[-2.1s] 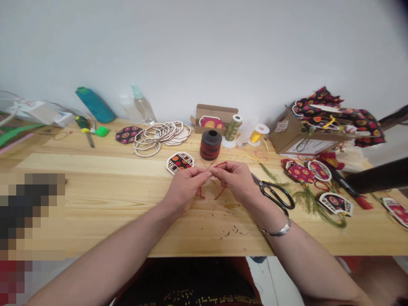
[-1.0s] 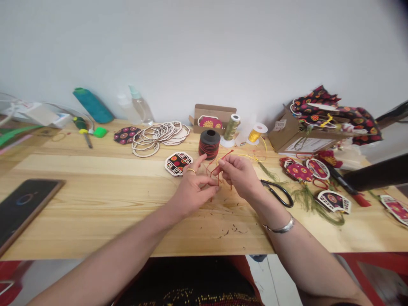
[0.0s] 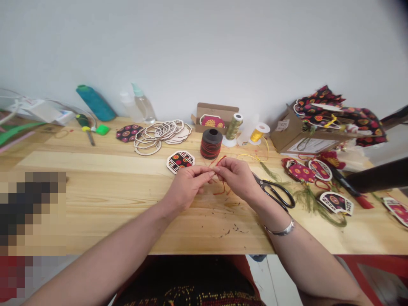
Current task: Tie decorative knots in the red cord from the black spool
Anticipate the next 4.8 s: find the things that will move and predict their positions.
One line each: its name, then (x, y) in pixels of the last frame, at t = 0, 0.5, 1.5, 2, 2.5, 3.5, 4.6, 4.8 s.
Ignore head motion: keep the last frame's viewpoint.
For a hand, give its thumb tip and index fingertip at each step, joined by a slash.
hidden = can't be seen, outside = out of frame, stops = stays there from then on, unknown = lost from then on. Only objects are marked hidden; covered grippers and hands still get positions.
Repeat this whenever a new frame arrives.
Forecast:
red cord: (215, 171) (215, 171) (206, 172) (209, 171) (214, 172) (214, 172) (218, 172) (217, 173)
left hand: (216, 172)/(218, 173) (216, 174)/(217, 174) (208, 166)/(207, 170) (210, 168)/(211, 169) (216, 172)/(216, 176) (215, 172)/(215, 177) (219, 188)/(221, 189) (214, 174)/(213, 170)
right hand: (213, 167)/(217, 175) (213, 168)/(215, 174) (209, 189)/(208, 193) (211, 166)/(211, 165) (213, 167)/(215, 172) (214, 169)/(216, 173) (218, 163)/(221, 171) (217, 164)/(220, 172)

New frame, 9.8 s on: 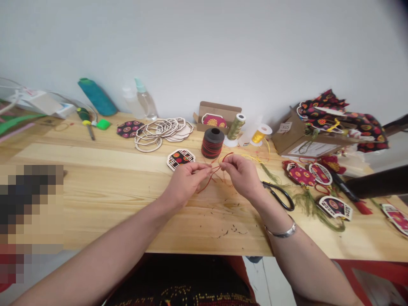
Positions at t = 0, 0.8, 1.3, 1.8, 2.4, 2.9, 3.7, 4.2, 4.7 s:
left hand: (214, 169)/(214, 170) (218, 186)/(220, 188) (217, 171)/(220, 167) (217, 172)/(219, 174) (213, 167)/(213, 169) (210, 166)/(208, 168) (216, 172)/(216, 173) (218, 176)/(219, 177) (219, 174)/(219, 177)
right hand: (222, 163)/(222, 169) (219, 162)/(222, 170) (215, 166)/(219, 172) (214, 168)/(218, 174) (217, 167)/(215, 175) (210, 182)/(209, 186) (214, 165)/(216, 169) (221, 159)/(223, 167) (223, 155)/(225, 166)

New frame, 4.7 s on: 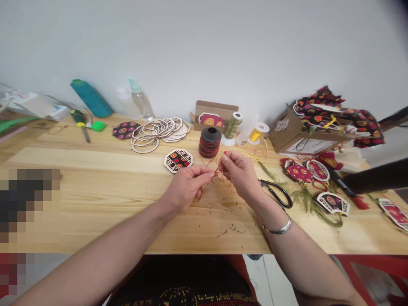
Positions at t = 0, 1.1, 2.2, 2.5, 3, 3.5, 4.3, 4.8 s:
red cord: (217, 171) (211, 170) (215, 168) (213, 170) (214, 172) (214, 173) (208, 172) (206, 173)
left hand: (216, 174)/(216, 176) (214, 170)/(213, 176) (219, 183)/(218, 184) (213, 171)/(211, 164) (216, 174)/(219, 172) (216, 173)/(218, 174) (209, 165)/(209, 166) (206, 166)/(205, 166)
right hand: (220, 155)/(222, 165) (211, 166)/(215, 172) (216, 160)/(220, 168) (213, 163)/(217, 170) (211, 166)/(215, 173) (210, 168)/(217, 173) (212, 171)/(212, 176) (198, 203)/(204, 206)

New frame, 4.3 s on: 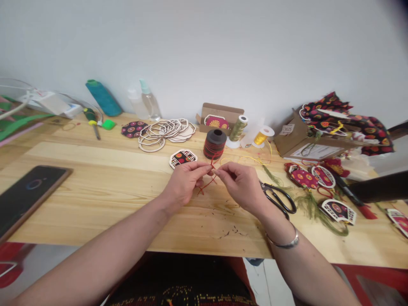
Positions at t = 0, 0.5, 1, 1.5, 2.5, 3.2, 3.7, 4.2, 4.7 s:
left hand: (213, 166)/(213, 167) (211, 167)/(209, 167) (218, 171)/(218, 172) (220, 176)/(217, 184) (218, 173)/(214, 180) (217, 171)/(214, 178) (215, 171)/(214, 176) (216, 172)/(214, 178) (218, 170)/(218, 171)
right hand: (216, 171)/(216, 177) (202, 202)/(208, 207) (217, 165)/(217, 166) (220, 161)/(221, 170) (215, 170)/(217, 174) (217, 163)/(216, 174) (212, 172)/(211, 175) (216, 169)/(218, 174) (221, 165)/(220, 169)

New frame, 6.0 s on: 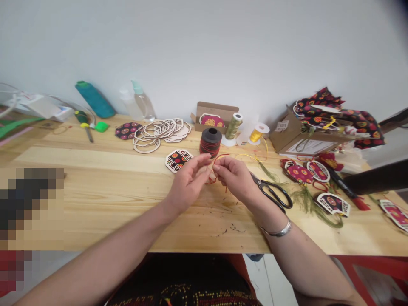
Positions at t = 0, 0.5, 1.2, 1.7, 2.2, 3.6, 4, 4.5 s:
left hand: (210, 170)/(211, 158) (214, 171)/(215, 172) (212, 170)/(212, 172) (208, 165)/(208, 166) (207, 166)/(206, 168) (213, 170)/(213, 173) (214, 170)/(211, 177) (216, 176)/(216, 178)
right hand: (213, 166)/(215, 172) (212, 167)/(214, 173) (212, 167)/(210, 172) (210, 172)/(212, 175) (207, 185)/(205, 188) (208, 166)/(213, 171) (214, 164)/(218, 173) (218, 162)/(220, 171)

